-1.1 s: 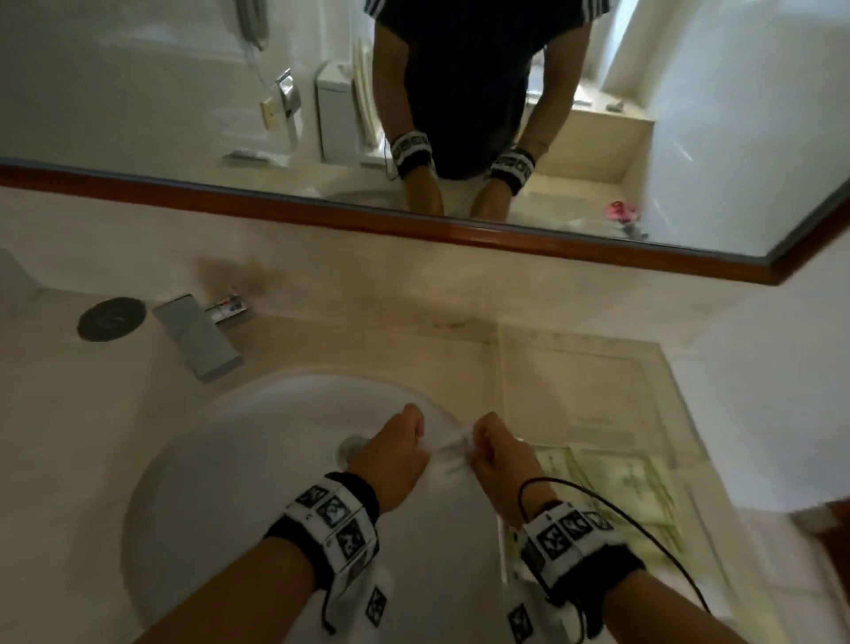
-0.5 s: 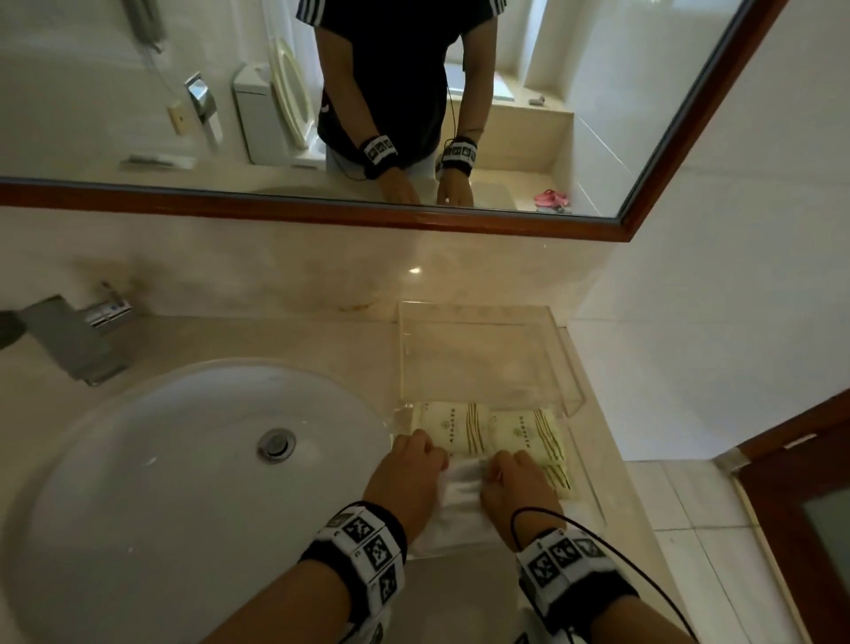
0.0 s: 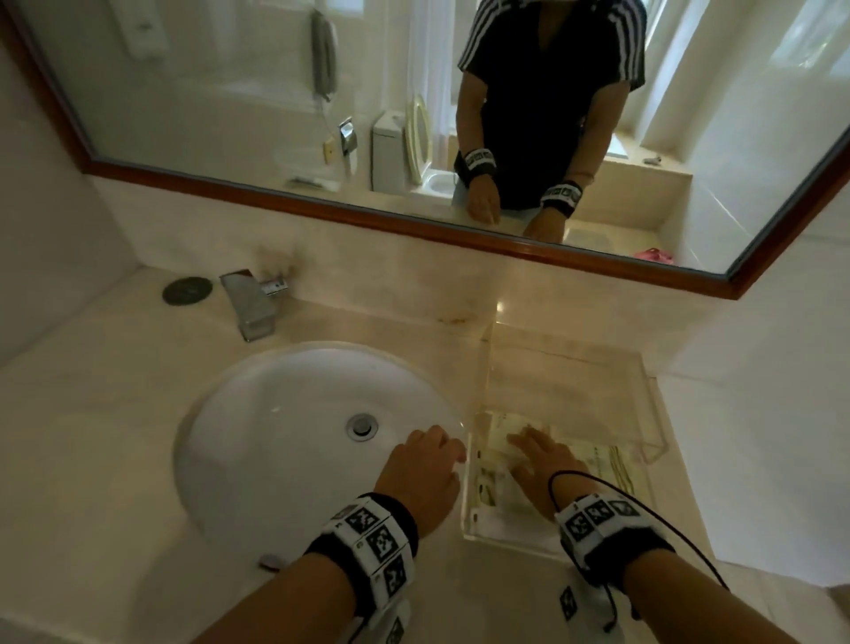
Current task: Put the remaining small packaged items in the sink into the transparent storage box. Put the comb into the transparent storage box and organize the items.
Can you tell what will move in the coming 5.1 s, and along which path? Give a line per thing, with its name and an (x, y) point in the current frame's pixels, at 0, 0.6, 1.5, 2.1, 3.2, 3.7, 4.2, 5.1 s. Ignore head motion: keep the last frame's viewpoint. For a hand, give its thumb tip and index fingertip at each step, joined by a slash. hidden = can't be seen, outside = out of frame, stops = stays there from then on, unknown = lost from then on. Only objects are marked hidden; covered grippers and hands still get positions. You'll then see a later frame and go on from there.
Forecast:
long white packet: (515, 527) (515, 527) (515, 527) (515, 527) (515, 527) (515, 527) (515, 527) (549, 517)
comb in clear wrapper: hidden outside outside (467, 452) (588, 507) (568, 498) (568, 498) (571, 461)
transparent storage box drawer: (551, 485) (551, 485) (551, 485) (551, 485) (551, 485) (558, 494) (573, 490) (575, 456)
left hand: (455, 462)/(463, 449) (209, 460)/(222, 444) outside (438, 451)/(427, 455) (541, 500)/(565, 478) (477, 448)/(462, 444) (486, 441)/(482, 444) (491, 455)/(479, 470)
right hand: (510, 464)/(508, 433) (341, 438)/(341, 423) (8, 506)/(25, 503) (515, 475)/(527, 448) (631, 509)/(615, 497) (651, 503)/(648, 518) (666, 507)/(669, 526) (663, 491)/(678, 510)

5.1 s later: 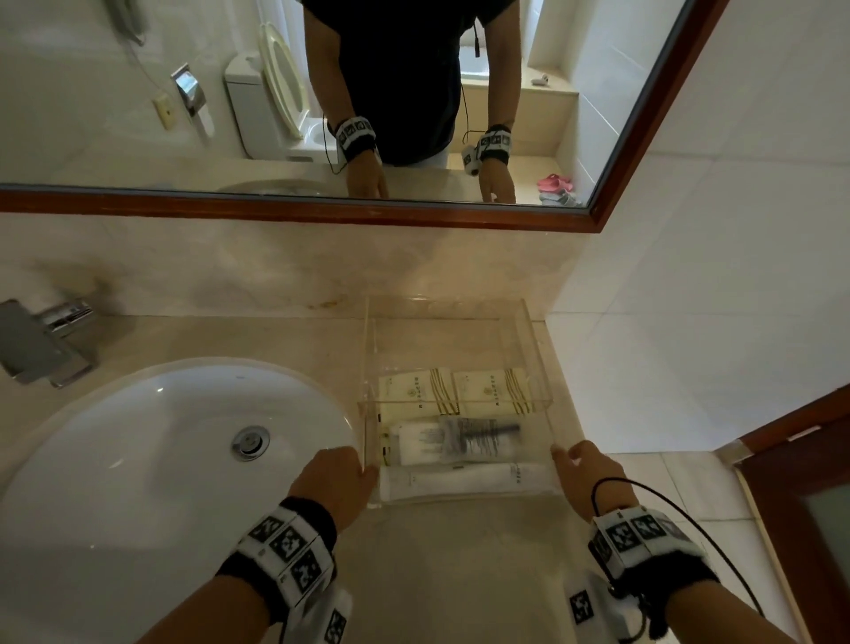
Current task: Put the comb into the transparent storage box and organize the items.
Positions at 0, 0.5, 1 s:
long white packet: (465, 481) (457, 434) (454, 395)
comb in clear wrapper: (460, 440) (453, 402) (451, 374)
transparent storage box drawer: (460, 436) (455, 394) (453, 361)
left hand: (373, 456)/(357, 480) (362, 424)/(358, 429) (374, 413)/(371, 404)
right hand: (552, 444)/(570, 456) (540, 436)/(539, 452) (524, 416)/(549, 408)

